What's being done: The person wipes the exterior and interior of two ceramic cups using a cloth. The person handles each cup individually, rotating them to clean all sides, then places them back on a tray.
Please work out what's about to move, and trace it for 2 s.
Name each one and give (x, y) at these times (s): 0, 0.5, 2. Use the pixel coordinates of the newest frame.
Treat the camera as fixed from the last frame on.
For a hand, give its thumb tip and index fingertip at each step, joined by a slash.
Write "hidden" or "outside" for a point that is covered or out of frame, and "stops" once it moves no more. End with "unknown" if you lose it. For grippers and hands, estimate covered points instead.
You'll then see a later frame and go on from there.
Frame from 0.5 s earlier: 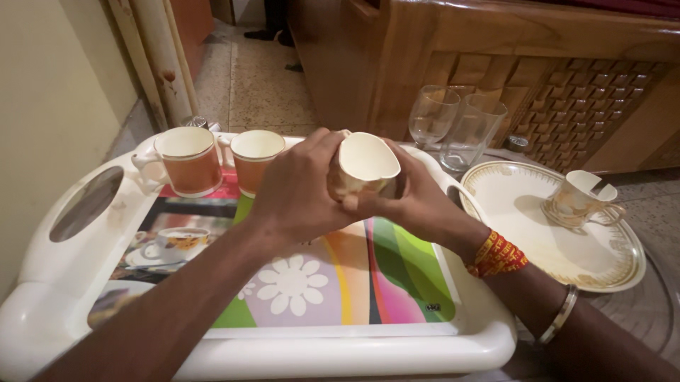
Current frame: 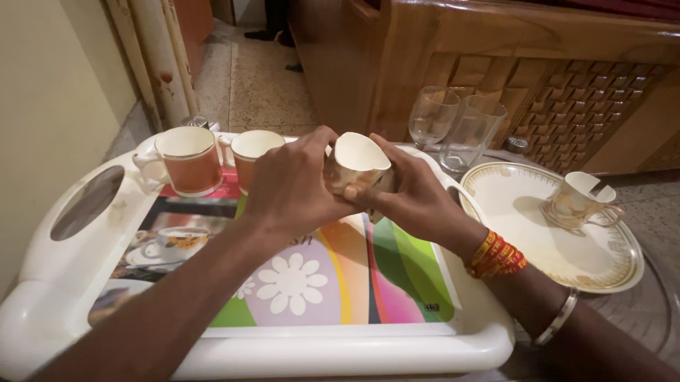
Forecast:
cream patterned ceramic cup: (356, 167) (349, 159) (335, 161)
light patterned cloth: (384, 187) (388, 177) (371, 156)
left hand: (369, 201)/(335, 152) (369, 188)/(338, 154) (353, 155)/(349, 158)
right hand: (350, 196)/(356, 142) (356, 179)/(373, 142) (358, 185)/(361, 141)

